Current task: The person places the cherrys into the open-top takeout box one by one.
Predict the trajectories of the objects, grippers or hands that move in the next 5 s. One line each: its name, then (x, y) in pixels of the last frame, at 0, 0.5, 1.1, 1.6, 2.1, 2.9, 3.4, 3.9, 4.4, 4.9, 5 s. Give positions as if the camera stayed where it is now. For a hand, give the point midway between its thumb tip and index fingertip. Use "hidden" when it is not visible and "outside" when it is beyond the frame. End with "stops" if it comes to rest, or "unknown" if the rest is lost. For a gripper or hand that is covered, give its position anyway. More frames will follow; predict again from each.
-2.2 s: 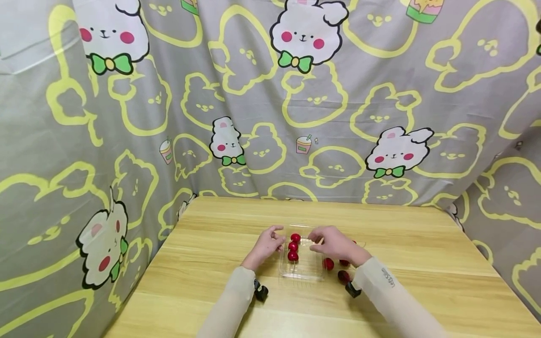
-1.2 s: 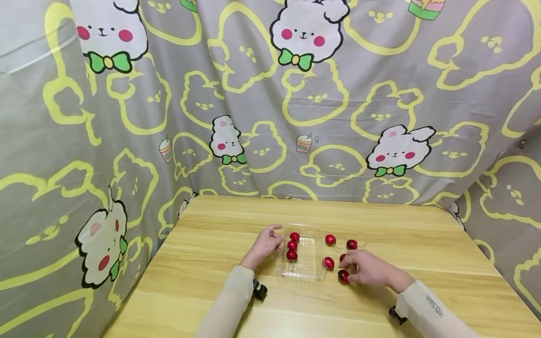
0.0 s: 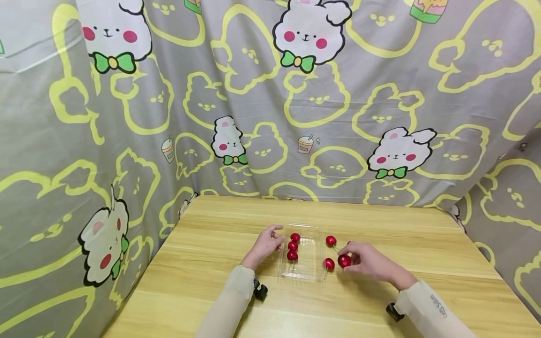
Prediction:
red cherry: (345, 261) (335, 252) (310, 250) (299, 257) (297, 262) (295, 265) stops
right hand: (343, 265) (334, 254) (309, 253) (297, 258) (296, 265) (295, 267) (295, 267) (292, 266) (294, 264) (312, 250) (318, 247)

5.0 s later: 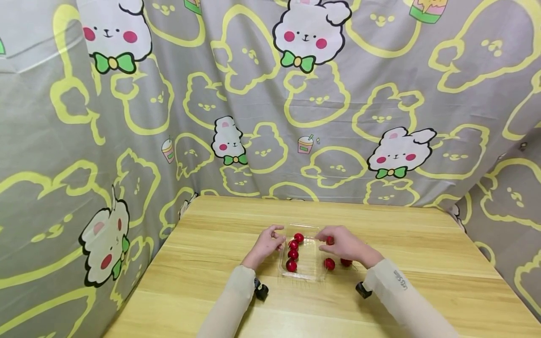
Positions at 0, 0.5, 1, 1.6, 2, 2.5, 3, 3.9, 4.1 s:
red cherry: (352, 245) (352, 245) (352, 245) (354, 243) (353, 234) (338, 232) (321, 235) (310, 238) (309, 239)
right hand: (319, 247) (346, 234) (352, 244) (352, 247) (350, 237) (337, 234) (319, 237) (310, 241) (309, 243)

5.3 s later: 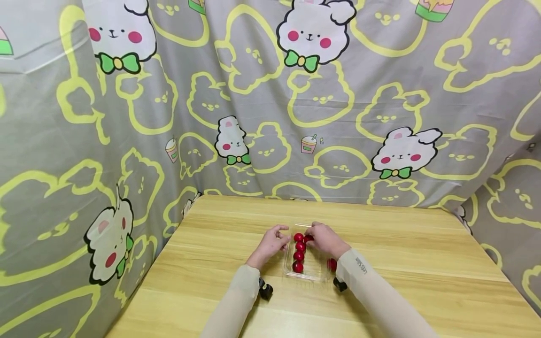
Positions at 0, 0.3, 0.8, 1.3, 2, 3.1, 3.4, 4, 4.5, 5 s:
red cherry: (350, 261) (350, 261) (350, 261) (350, 261) (349, 260) (351, 254) (347, 247) (334, 237) (322, 240) (312, 243)
right hand: (306, 242) (307, 242) (310, 236) (330, 232) (351, 259) (350, 258) (346, 252) (332, 241) (321, 243) (311, 248)

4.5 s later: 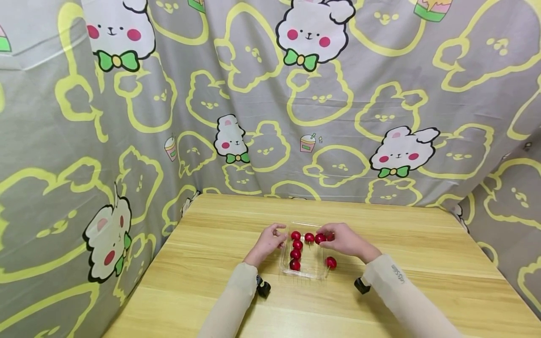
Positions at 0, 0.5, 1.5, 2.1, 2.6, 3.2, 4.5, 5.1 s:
red cherry: (320, 238) (311, 241) (307, 244) stops
right hand: (319, 241) (310, 246) (305, 248) (304, 248) (302, 248) (310, 239) (330, 267) (332, 266)

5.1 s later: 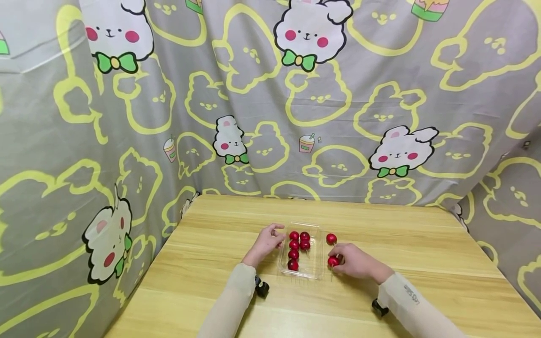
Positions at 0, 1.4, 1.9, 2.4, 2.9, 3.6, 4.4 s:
red cherry: (333, 262) (324, 245) (317, 246) (308, 249) (306, 252) stops
right hand: (332, 266) (323, 248) (316, 246) (307, 253) (305, 256) stops

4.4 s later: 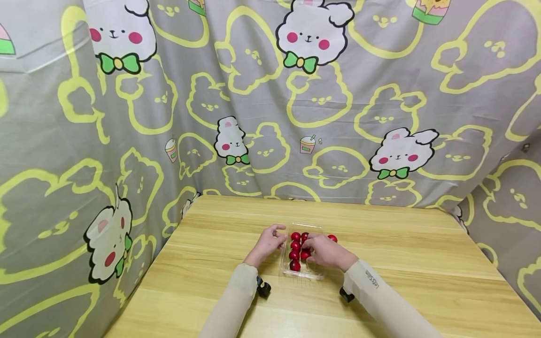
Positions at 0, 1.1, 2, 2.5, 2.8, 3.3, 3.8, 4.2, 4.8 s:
red cherry: (332, 238) (332, 238) (331, 239) (333, 239) (336, 241) (329, 239) (319, 241) (310, 251) (307, 261)
right hand: (305, 257) (327, 233) (330, 240) (331, 243) (334, 243) (328, 241) (318, 244) (310, 253) (306, 265)

